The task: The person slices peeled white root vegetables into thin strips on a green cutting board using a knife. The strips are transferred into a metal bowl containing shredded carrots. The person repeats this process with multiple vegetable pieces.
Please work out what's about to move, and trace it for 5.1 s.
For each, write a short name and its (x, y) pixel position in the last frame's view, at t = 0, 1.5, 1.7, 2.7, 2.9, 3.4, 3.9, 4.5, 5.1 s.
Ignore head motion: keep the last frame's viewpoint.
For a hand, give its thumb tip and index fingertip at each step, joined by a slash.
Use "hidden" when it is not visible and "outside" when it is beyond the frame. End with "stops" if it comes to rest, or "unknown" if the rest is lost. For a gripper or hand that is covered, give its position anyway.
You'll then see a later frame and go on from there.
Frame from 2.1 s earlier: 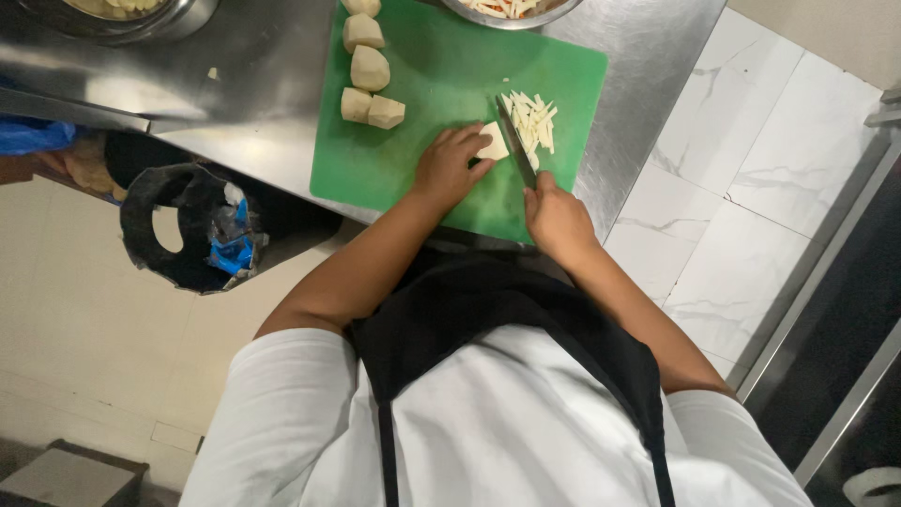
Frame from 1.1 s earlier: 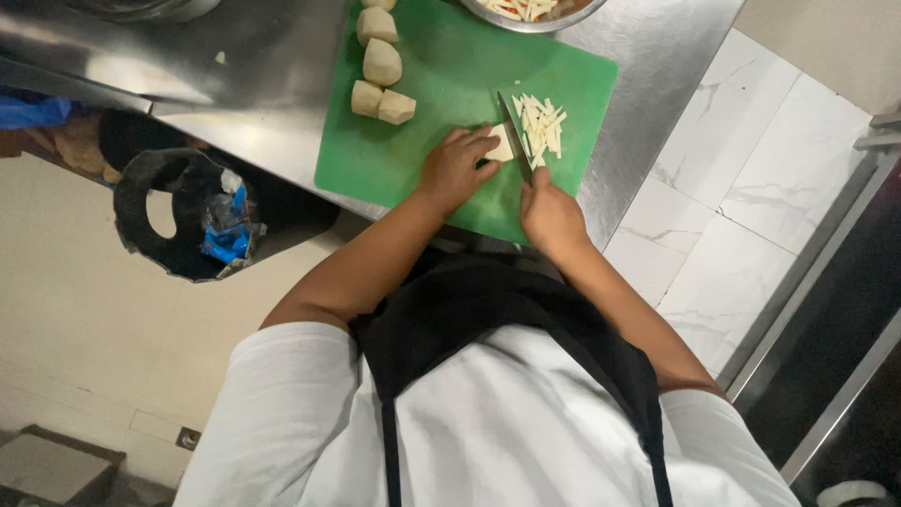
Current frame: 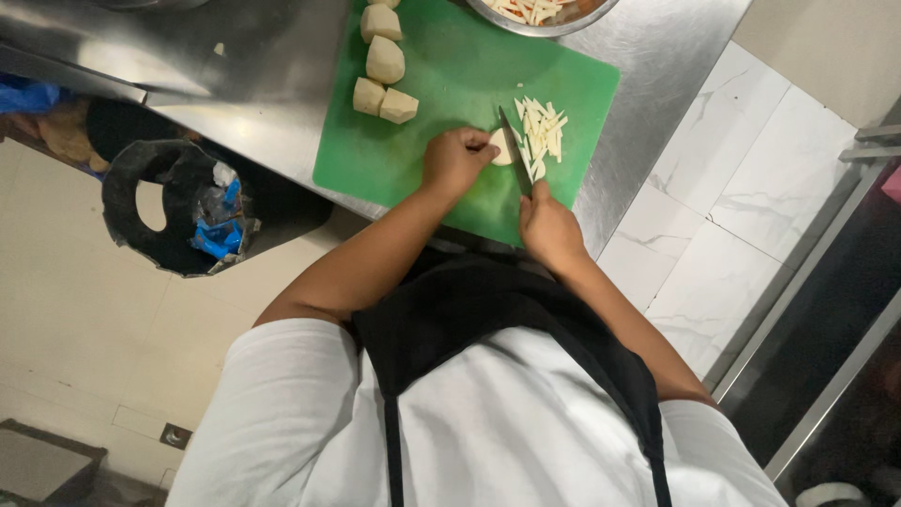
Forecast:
orange-handled knife: (520, 163) (516, 149) (511, 163) (513, 163) (516, 164) (503, 163) (520, 173) (504, 171) (511, 180)
right hand: (522, 200)/(537, 201) (519, 185)/(533, 186) (516, 199)/(530, 199) (518, 195)/(531, 196) (520, 201)/(535, 200) (508, 199)/(518, 198) (521, 207)/(534, 208) (507, 203)/(520, 201) (516, 213)/(531, 212)

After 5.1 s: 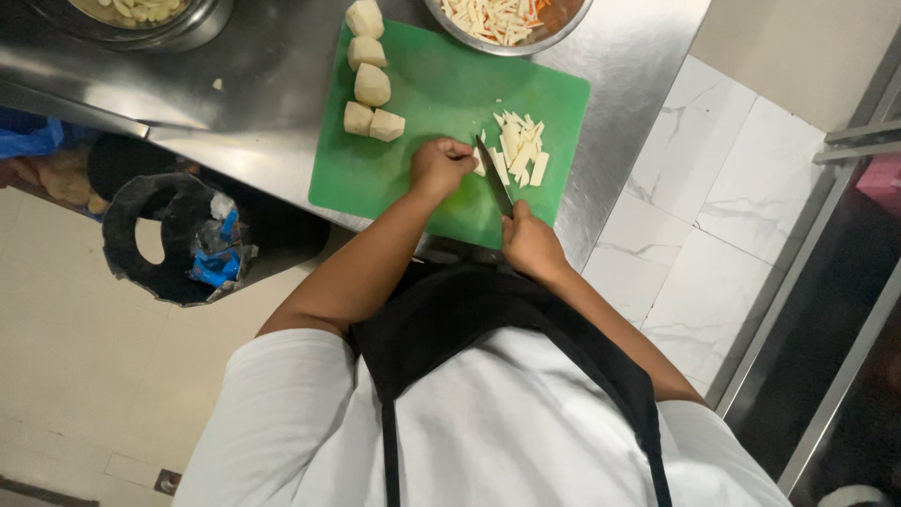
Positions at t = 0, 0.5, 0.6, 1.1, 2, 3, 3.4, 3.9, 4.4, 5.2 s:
orange-handled knife: (498, 187) (488, 174) (492, 185) (496, 186) (493, 181) (530, 196) (589, 231) (608, 244) (602, 237) (590, 236)
pile of white vegetable strips: (521, 146) (521, 146) (521, 146) (521, 146) (521, 146) (521, 146) (539, 151) (520, 163) (512, 145) outside
left hand: (475, 161)/(468, 154) (476, 161)/(469, 153) (476, 161)/(468, 154) (475, 163)/(467, 154) (474, 166)/(470, 159) (509, 218)/(521, 169) (515, 202)/(550, 144) (520, 185)/(540, 163) (522, 156)/(529, 139) outside
right hand: (505, 219)/(519, 218) (493, 207)/(506, 206) (498, 215)/(510, 213) (501, 218)/(514, 219) (499, 215)/(510, 214) (547, 226)/(555, 184) (609, 277)/(628, 236) (616, 288)/(632, 262) (609, 278)/(624, 256) (597, 280)/(608, 254)

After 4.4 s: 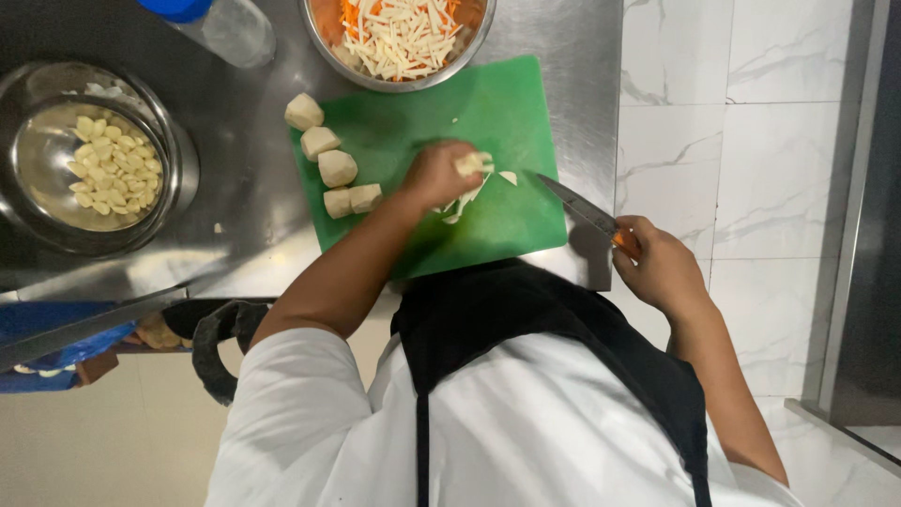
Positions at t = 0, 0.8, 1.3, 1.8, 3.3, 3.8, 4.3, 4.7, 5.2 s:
orange-handled knife: (591, 215) (579, 220) (577, 217) (578, 217) (577, 99) (537, 152) (550, 146) (563, 152) (561, 151)
pile of white vegetable strips: (472, 165) outside (414, 54) stops
clump of joined white vegetable strips: hidden hidden outside outside (525, 143) (519, 200) (514, 203) (523, 201) (537, 215)
left hand: (479, 177)/(478, 158) outside outside outside (504, 133)/(494, 115) (521, 208)/(521, 209) (502, 207)/(497, 201) (522, 216)/(517, 206) (514, 212)/(503, 206)
right hand: (617, 254)/(623, 223) (606, 260)/(608, 227) (604, 258)/(606, 226) (604, 257)/(607, 226) (537, 170)/(570, 110) (526, 213)/(552, 147) (536, 220)/(553, 156) (534, 209)/(549, 188) (534, 214)/(550, 193)

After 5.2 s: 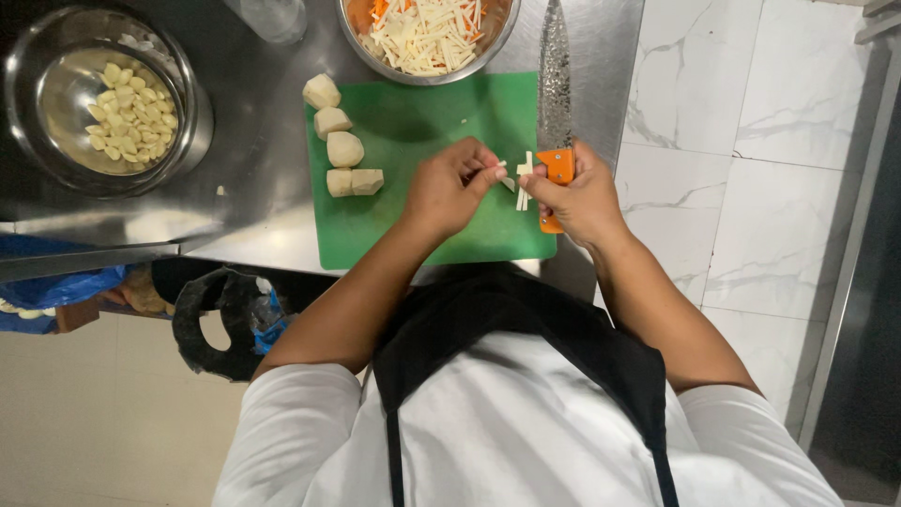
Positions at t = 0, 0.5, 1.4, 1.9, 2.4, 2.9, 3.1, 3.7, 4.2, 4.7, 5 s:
orange-handled knife: (555, 120) (541, 120) outside outside outside (566, 114) (558, 173) (499, 233) (478, 165) (530, 155) (541, 170)
small bunch of white vegetable strips: (450, 159) (450, 159) (450, 159) (450, 159) (450, 159) (450, 159) (450, 159) (456, 130) (459, 110) (418, 27) hidden
clump of joined white vegetable strips: (525, 180) (517, 183) (468, 12) outside hidden hidden hidden hidden hidden hidden hidden
left hand: (504, 175)/(495, 170) (511, 172)/(510, 173) (416, 13)/(408, 3) outside (395, 2)/outside (411, 21)/(398, 4) (452, 90)/(437, 58) (502, 184)/(490, 152) (476, 101)/(466, 75) (442, 166)/(426, 152) (443, 227)/(444, 218)
right hand: (522, 178)/(541, 161) (514, 179)/(533, 163) (468, 3)/outside outside (473, 10)/outside (558, 145)/(568, 136) (562, 201)/(565, 195) (495, 246)/(501, 239) (473, 184)/(478, 185) (537, 179)/(536, 184) (571, 236)/(572, 208)

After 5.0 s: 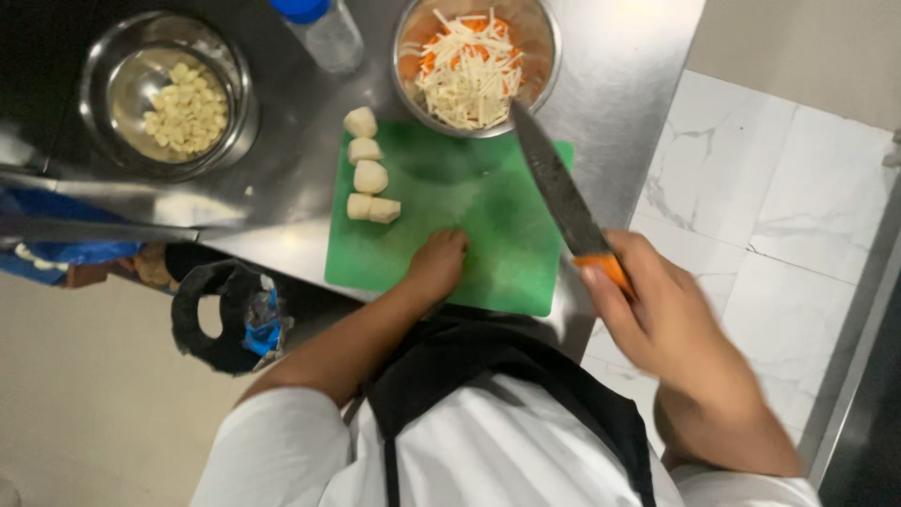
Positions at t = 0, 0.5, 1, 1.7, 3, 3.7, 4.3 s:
orange-handled knife: (572, 214) (460, 336) (527, 206) (538, 228) (517, 219) (512, 221) (519, 226)
peeled white vegetable chunk: (384, 210) (384, 210) (424, 196) (458, 196) (481, 197) stops
left hand: (461, 251)/(464, 242) (478, 67)/(464, 56) (425, 215)/(422, 185) (449, 190)/(474, 177) (486, 214)/(472, 192) stops
right hand: (591, 281)/(595, 255) (548, 382)/(523, 335) (556, 235)/(561, 220) (544, 262)/(559, 252) (528, 254)/(542, 251) (522, 254)/(536, 252) (536, 265)/(550, 259)

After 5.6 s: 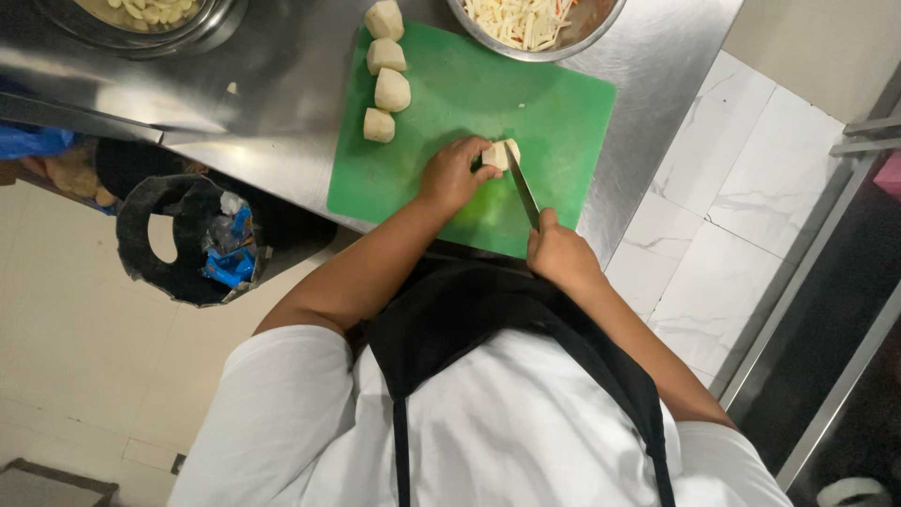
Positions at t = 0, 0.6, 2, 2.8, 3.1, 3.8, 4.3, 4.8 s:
orange-handled knife: (524, 193) (532, 227) (521, 195) (524, 198) (519, 194) (518, 206) (514, 187) (515, 203)
right hand: (533, 233)/(549, 229) (545, 257)/(556, 247) (530, 233)/(546, 227) (536, 240)/(552, 235) (527, 234)/(543, 228) (525, 235)/(538, 229) (520, 228)/(536, 225) (522, 236)/(535, 229)

